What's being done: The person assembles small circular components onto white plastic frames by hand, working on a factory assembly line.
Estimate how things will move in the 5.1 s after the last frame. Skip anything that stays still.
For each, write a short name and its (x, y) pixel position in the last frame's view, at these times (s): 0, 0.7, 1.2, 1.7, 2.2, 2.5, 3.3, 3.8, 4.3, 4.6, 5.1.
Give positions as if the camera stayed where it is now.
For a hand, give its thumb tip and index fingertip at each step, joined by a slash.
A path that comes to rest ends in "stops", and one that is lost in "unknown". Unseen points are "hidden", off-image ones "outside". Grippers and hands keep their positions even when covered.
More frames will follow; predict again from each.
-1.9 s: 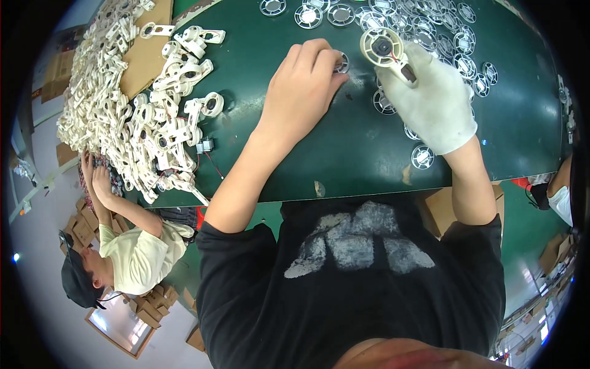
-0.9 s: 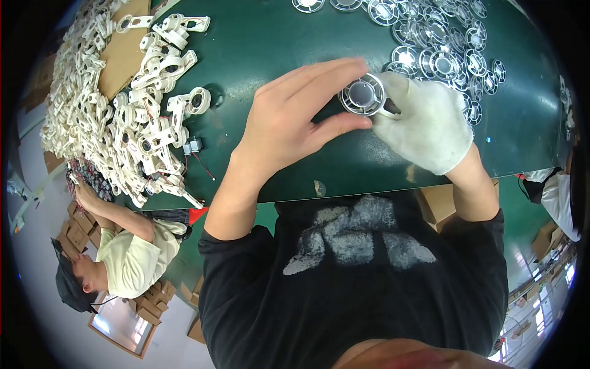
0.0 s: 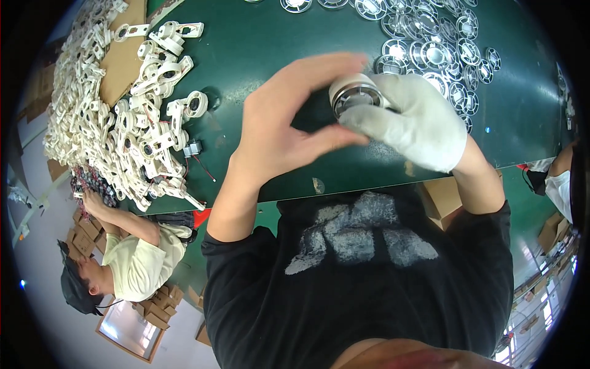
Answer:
white plastic fan frame: (184, 30) (184, 30) (194, 41) (357, 69) (355, 64) (362, 92) (360, 90) (358, 90) (353, 96) (347, 109) (320, 84)
round chrome fan grille: outside outside outside outside outside (342, 90) (339, 85) (334, 84) (347, 110) (340, 121) (291, 83)
left hand: (365, 121)/(358, 63) outside (191, 43)/(185, 24) (314, 67)/outside (269, 18)/outside (321, 106)/(353, 55) (314, 100)/(341, 73) (323, 104)/(341, 70) (359, 156)/(347, 57) (358, 132)/(362, 90) (295, 57)/(300, 45)
right hand: (342, 113)/(358, 124) (337, 131)/(332, 107) (337, 124)/(334, 110) (342, 98)/(345, 70) (354, 82)/(365, 55) (355, 88)/(355, 66) (354, 88)/(352, 67) (352, 86)/(354, 67) (331, 129)/(345, 130) (335, 132)/(341, 117) (337, 125)/(338, 93)

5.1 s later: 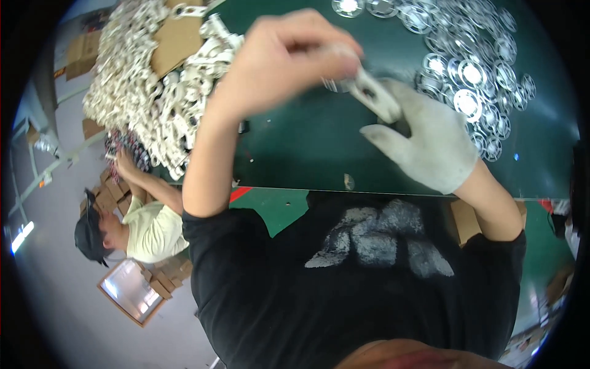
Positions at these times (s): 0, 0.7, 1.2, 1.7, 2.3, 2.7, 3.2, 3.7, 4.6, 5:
white plastic fan frame: (224, 32) (278, 49) (316, 37) (410, 71) (396, 107) (398, 111) (395, 107) (374, 100) hidden hidden
round chrome fan grille: (348, 5) (348, 5) (348, 5) (342, 3) (378, 96) (377, 102) (382, 116) (360, 88) hidden hidden
white plastic fan frame: hidden hidden hidden hidden hidden hidden hidden hidden (227, 132) (215, 141)
left hand: (341, 58)/(347, 47) (263, 31)/(265, 26) (325, 47)/(328, 17) (364, 12)/outside (383, 99)/(397, 68) (379, 125)/(389, 77) (384, 138)/(397, 87) (356, 66)/(363, 63) (242, 129)/(208, 131) (238, 140)/(209, 119)
right hand: (374, 128)/(378, 97) (381, 105)/(383, 69) (379, 108)/(379, 75) (404, 80)/(404, 52) (395, 103)/(388, 86) (396, 104)/(398, 98) (368, 131)/(376, 127) (367, 118)/(385, 103) (374, 100)/(374, 90) (359, 110)/(353, 104)

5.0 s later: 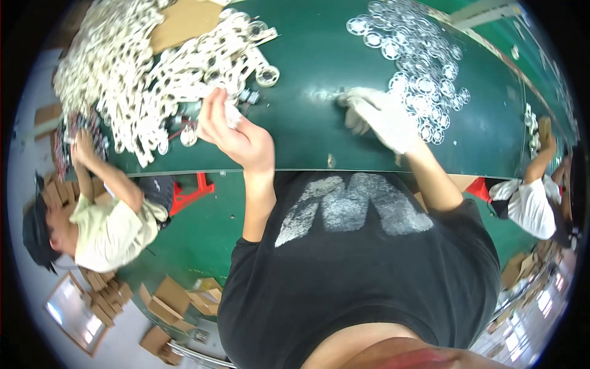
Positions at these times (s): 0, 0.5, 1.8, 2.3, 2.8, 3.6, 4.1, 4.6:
white plastic fan frame: (226, 109) (479, 139) (385, 100) (364, 115) (367, 112) (369, 111) (359, 98) (357, 108)
round chrome fan grille: hidden hidden (346, 116) (350, 108) (354, 105) (354, 100) (357, 107) (353, 116)
left hand: (244, 114)/(231, 85) (418, 163)/(445, 141) (351, 113)/(348, 102) (364, 122)/(362, 83) (357, 121)/(362, 84) (360, 115)/(358, 80) (363, 118)/(363, 75) (355, 117)/(365, 92)
right hand: (352, 101)/(341, 100) (473, 143)/(467, 132) (378, 107)/(379, 102) (357, 122)/(351, 115) (360, 118)/(353, 111) (361, 117)/(353, 111) (346, 113)/(342, 113) (347, 121)/(345, 107)

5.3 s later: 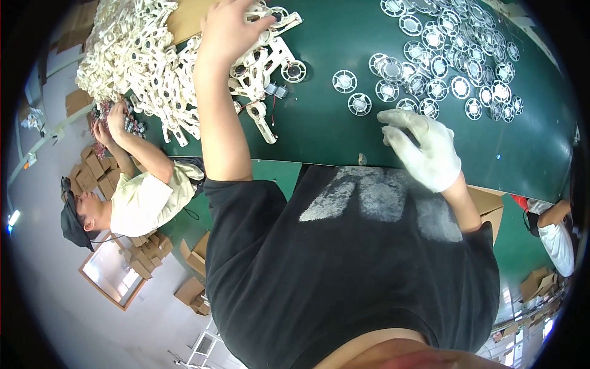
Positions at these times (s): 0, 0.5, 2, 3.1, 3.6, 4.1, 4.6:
white plastic fan frame: (269, 17) (362, 49) (401, 122) (384, 112) hidden hidden hidden
round chrome fan grille: (345, 81) (345, 81) (385, 112) (381, 119) hidden hidden hidden
white plastic fan frame: hidden hidden hidden hidden hidden (310, 23) (448, 84)
left hand: (270, 16)/outside (362, 61)/(347, 42) (379, 132)/(402, 99) (389, 125)/(401, 104) outside (318, 34)/(308, 12) (371, 126)/(377, 103)
right hand: (389, 131)/(383, 116) (373, 117)/(390, 69) (396, 142)/(405, 146) (373, 126)/(368, 109) (387, 120)/(387, 98) (384, 122)/(371, 118) (429, 95)/(424, 87)

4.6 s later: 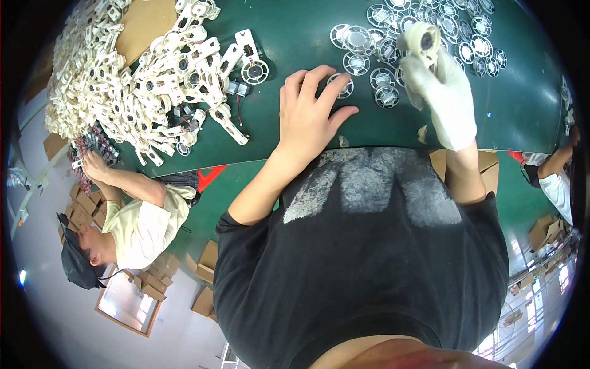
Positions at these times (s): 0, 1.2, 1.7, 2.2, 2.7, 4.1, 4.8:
white plastic fan frame: (423, 46) (380, 99) (380, 106) (369, 91) (347, 64) hidden hidden
round chrome fan grille: (340, 86) (364, 92) (361, 100) (367, 99) (319, 48) hidden hidden
white plastic fan frame: (252, 63) (252, 63) (252, 63) (252, 63) hidden (336, 67) (418, 64)
left hand: (347, 105)/(348, 79) (369, 121)/(375, 70) (373, 125)/(373, 73) (378, 120)/(383, 71) (311, 30)/(318, 23) (361, 88)/(338, 42) (358, 107)/(368, 80)
right hand: (404, 60)/(397, 54) (369, 104)/(375, 89) (369, 115)/(371, 106) (357, 106)/(343, 92) (358, 104)/(363, 75) (361, 63)/(350, 50) (412, 70)/(412, 53)

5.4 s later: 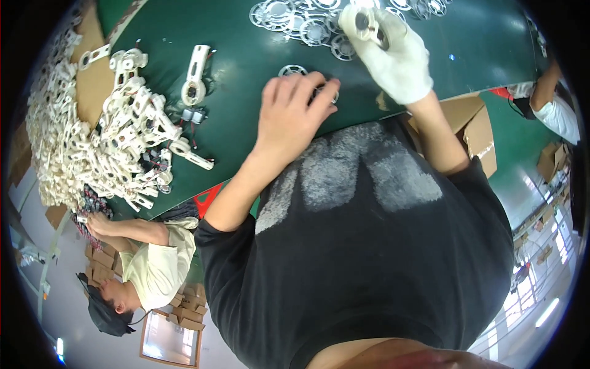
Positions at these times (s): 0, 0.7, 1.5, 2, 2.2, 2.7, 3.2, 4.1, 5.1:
white plastic fan frame: (363, 25) (381, 81) (353, 91) (345, 81) (346, 90) (322, 77) hidden hidden hidden
round chrome fan grille: (325, 95) (355, 107) (335, 91) (327, 76) (328, 91) (319, 86) hidden hidden hidden
white plastic fan frame: (195, 79) (195, 79) (195, 79) (195, 79) (195, 79) (195, 79) (195, 79) (337, 84) (335, 86)
round chrome fan grille: (293, 74) (293, 74) (293, 74) (293, 74) (293, 74) (293, 74) (293, 74) (294, 88) (297, 84)
left hand: (326, 110)/(332, 87) (349, 87)/(348, 82) (333, 108)/(339, 73) (335, 95)/(329, 61) (329, 99)/(332, 72) (329, 89)/(330, 61) (148, 4)/(135, 1) (311, 102)/(299, 61) (320, 97)/(293, 63)
right hand: (352, 35)/(351, 16) (381, 81)/(379, 63) (344, 90)/(342, 75) (342, 82)/(337, 63) (339, 100)/(336, 96) (314, 97)/(310, 82) (322, 81)/(311, 52) (342, 82)/(341, 65) (328, 92)/(312, 52)

